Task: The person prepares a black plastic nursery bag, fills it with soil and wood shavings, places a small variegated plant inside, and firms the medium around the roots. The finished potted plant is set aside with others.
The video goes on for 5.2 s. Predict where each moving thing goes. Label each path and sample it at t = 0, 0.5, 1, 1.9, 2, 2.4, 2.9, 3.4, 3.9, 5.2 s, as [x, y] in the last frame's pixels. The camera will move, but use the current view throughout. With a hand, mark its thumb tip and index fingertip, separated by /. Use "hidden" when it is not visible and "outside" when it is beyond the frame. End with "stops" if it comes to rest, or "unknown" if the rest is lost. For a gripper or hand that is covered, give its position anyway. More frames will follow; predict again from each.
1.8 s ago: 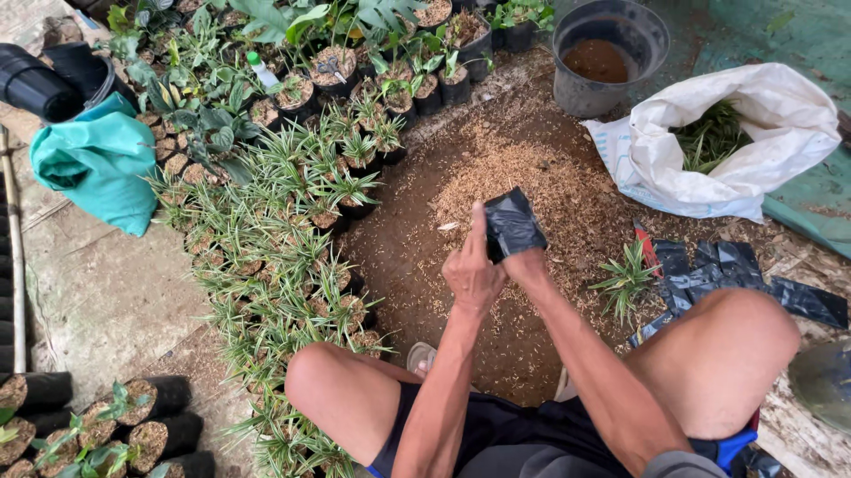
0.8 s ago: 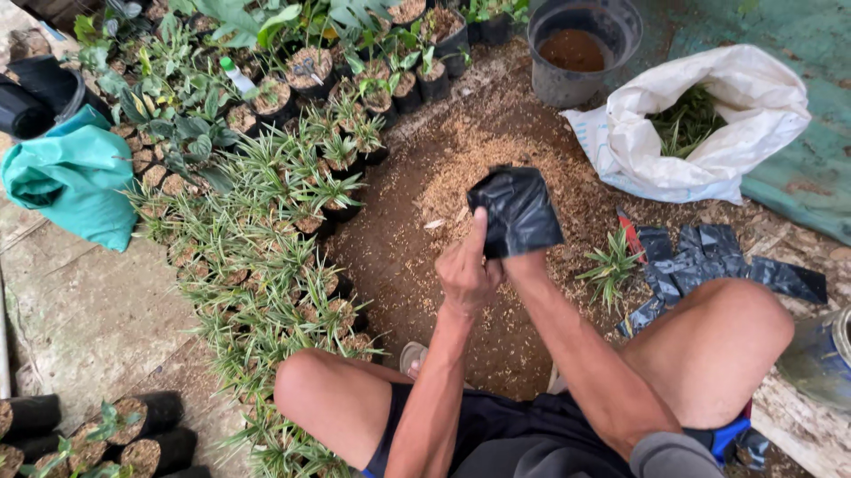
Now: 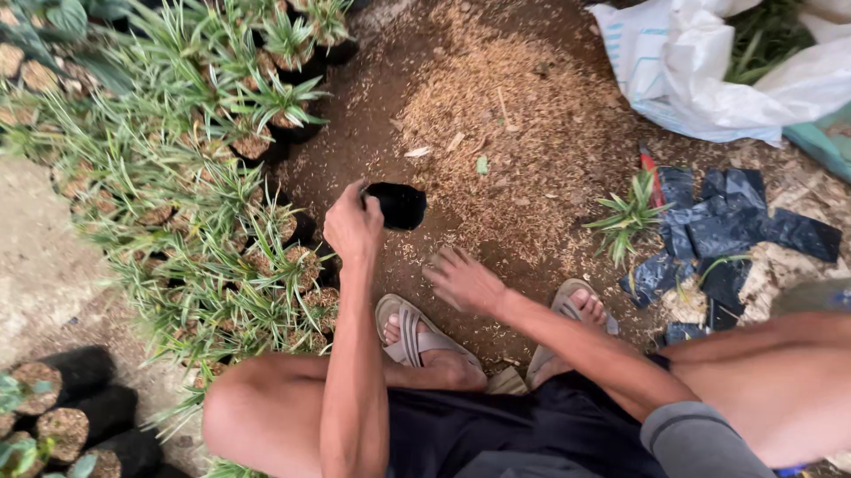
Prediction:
black plastic nursery bag: [395, 206] [433, 222] [439, 216] [436, 220] [436, 220] [442, 216] [452, 217] stops
left hand: [368, 195]/[361, 179] [411, 207]/[408, 209] [416, 200]/[413, 206] [413, 207]/[411, 209] [415, 206]/[412, 206] [419, 202]/[415, 200] [432, 203]/[428, 202] [431, 208]/[429, 205] [428, 214]/[425, 210] [428, 213]/[427, 211]
right hand: [433, 288]/[419, 266] [453, 209]/[426, 184] [465, 160]/[458, 153] [476, 218]/[464, 196] [457, 204]/[449, 177] [476, 207]/[471, 184] [509, 158]/[482, 155] [461, 169]/[451, 180] [455, 195]/[459, 176] [517, 156]/[496, 158]

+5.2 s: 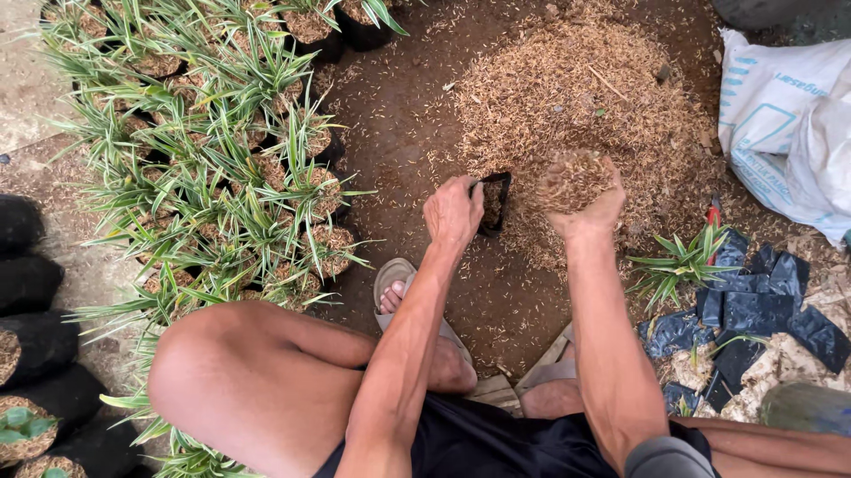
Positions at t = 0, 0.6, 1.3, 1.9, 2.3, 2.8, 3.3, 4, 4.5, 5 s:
black plastic nursery bag: [493, 203] [495, 207] [485, 200] [497, 197] [497, 196] [501, 198] [489, 195] [494, 193] [504, 197] [519, 205]
left hand: [477, 186]/[474, 183] [473, 193]/[472, 178] [476, 188]/[471, 163] [478, 195]/[458, 170] [473, 189]/[468, 188] [478, 185]/[471, 188] [478, 185]/[472, 187] [480, 192]/[473, 170] [484, 187]/[476, 164] [524, 153]/[515, 172]
right hand: [604, 160]/[582, 153] [520, 181]/[528, 170] [505, 195]/[495, 194] [522, 208]/[532, 174] [594, 159]/[583, 154] [548, 144]/[534, 151] [509, 199]/[495, 192] [517, 180]/[525, 166] [602, 170]/[583, 164] outside

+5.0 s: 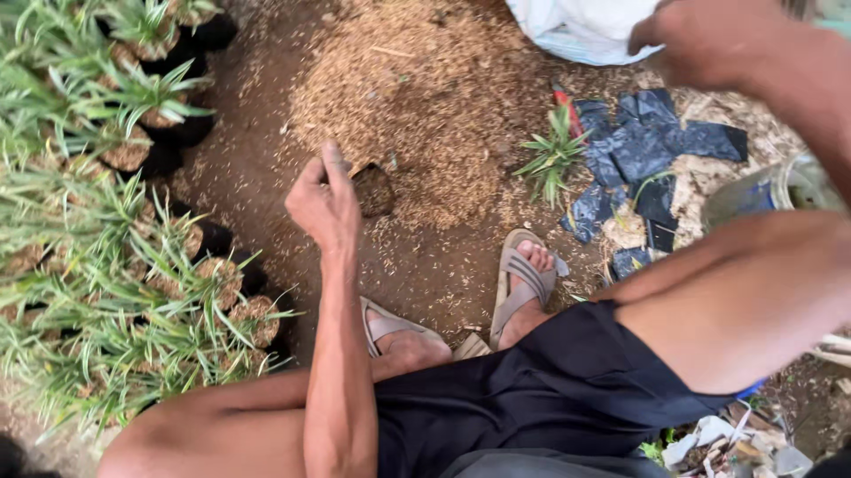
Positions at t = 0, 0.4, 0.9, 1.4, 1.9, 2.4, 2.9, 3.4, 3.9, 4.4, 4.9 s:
small variegated plant: [555, 154] [555, 154] [585, 73] outside outside outside outside outside outside outside outside
left hand: [330, 147]/[344, 164] [350, 163]/[348, 164] [366, 178]/[359, 168] outside outside outside outside outside [418, 33]/outside [406, 2]/outside [406, 18]/[406, 13]
right hand: [652, 71]/[647, 59] [593, 168]/[584, 134] [574, 102]/[578, 80] outside outside outside outside [640, 57]/[648, 42] outside outside [425, 24]/[415, 11]

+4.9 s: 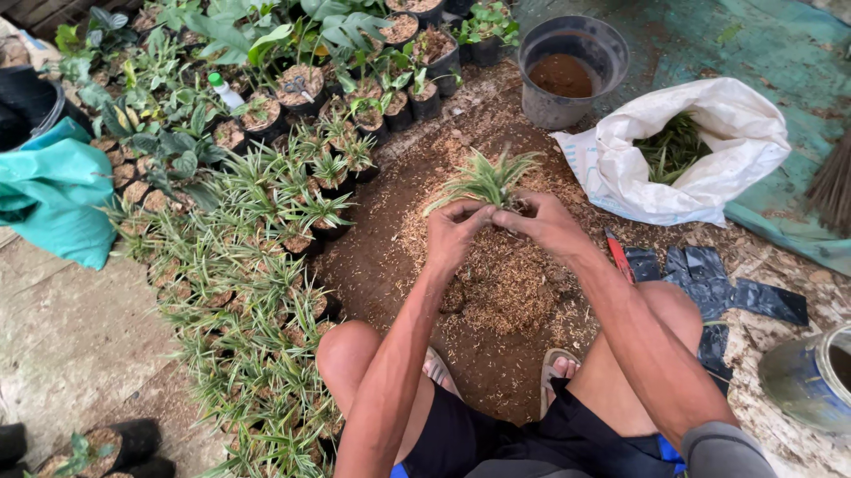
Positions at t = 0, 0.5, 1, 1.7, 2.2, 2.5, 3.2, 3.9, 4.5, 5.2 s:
small variegated plant: [488, 187] [508, 173] [484, 196] [472, 217] [464, 212] [464, 203] [471, 215] [444, 230] [451, 271] [424, 275]
left hand: [490, 211]/[490, 207] [496, 221]/[483, 205] [509, 212]/[507, 207] [495, 213]/[497, 211] [488, 201]/[488, 203] [495, 192]/[492, 195] [382, 164]/[386, 166] [479, 242]/[480, 240] [466, 278]/[468, 289] [444, 278]/[442, 281]
right hand: [499, 220]/[496, 207] [498, 210]/[506, 199] [497, 220]/[500, 220] [483, 250]/[489, 244] [486, 253]/[487, 245] [486, 244]/[487, 232] [489, 234]/[491, 226] [465, 251]/[468, 241] [460, 300]/[456, 296] [442, 302]/[443, 287]

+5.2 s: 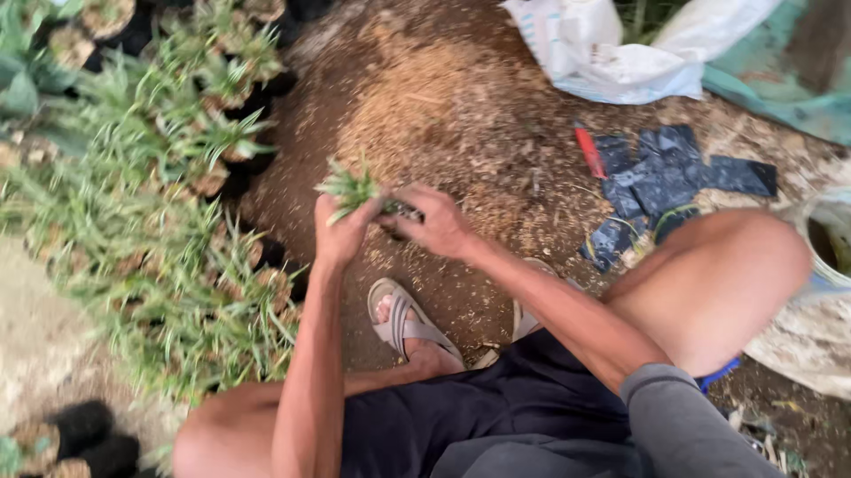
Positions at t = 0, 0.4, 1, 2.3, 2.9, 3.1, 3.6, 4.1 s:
small variegated plant: [358, 193] [366, 184] [342, 188] [376, 199] [395, 202] [390, 197] [390, 197] [400, 202]
left hand: [382, 192]/[381, 197] [379, 185]/[374, 188] [356, 191]/[353, 190] [387, 205]/[386, 205] [399, 207]/[392, 204] [395, 202]/[391, 200] [396, 199]/[391, 199] [401, 210]/[393, 207]
right hand: [387, 223]/[386, 205] [383, 219]/[385, 188] [405, 210]/[400, 204] [413, 219]/[402, 188] [415, 217]/[400, 200] [405, 215]/[395, 193] [424, 224]/[421, 222] [419, 217]/[406, 198]

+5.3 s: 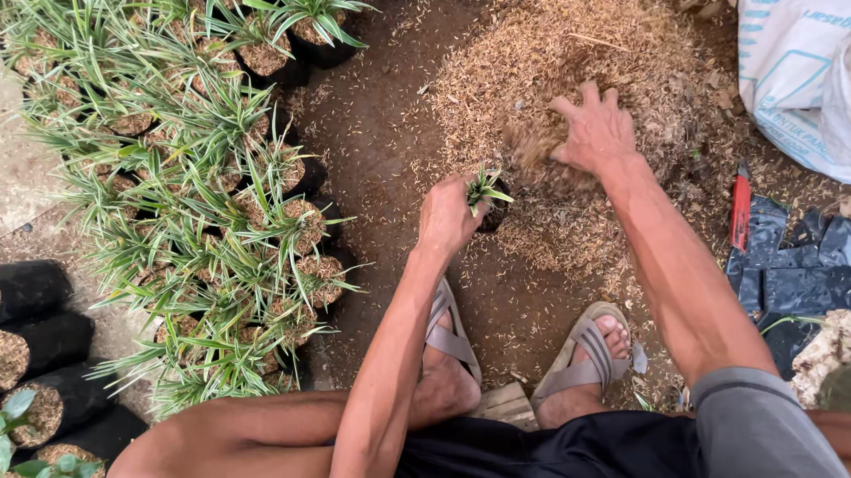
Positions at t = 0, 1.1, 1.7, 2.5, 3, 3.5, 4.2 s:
small variegated plant: [485, 191] [489, 188] [483, 184] [484, 176] [493, 181] [502, 189] [518, 233]
left hand: [483, 203]/[477, 180] [487, 197]/[482, 177] [481, 194]/[476, 182] [484, 190]/[467, 184] [487, 195]/[484, 179] [495, 200]/[492, 180] [499, 239]/[508, 217]
right hand: [549, 154]/[554, 112] [561, 143]/[569, 131] [602, 116]/[590, 118] [522, 195]/[515, 183] [498, 222]/[493, 170] [522, 160]/[528, 128] [507, 155]/[501, 158]

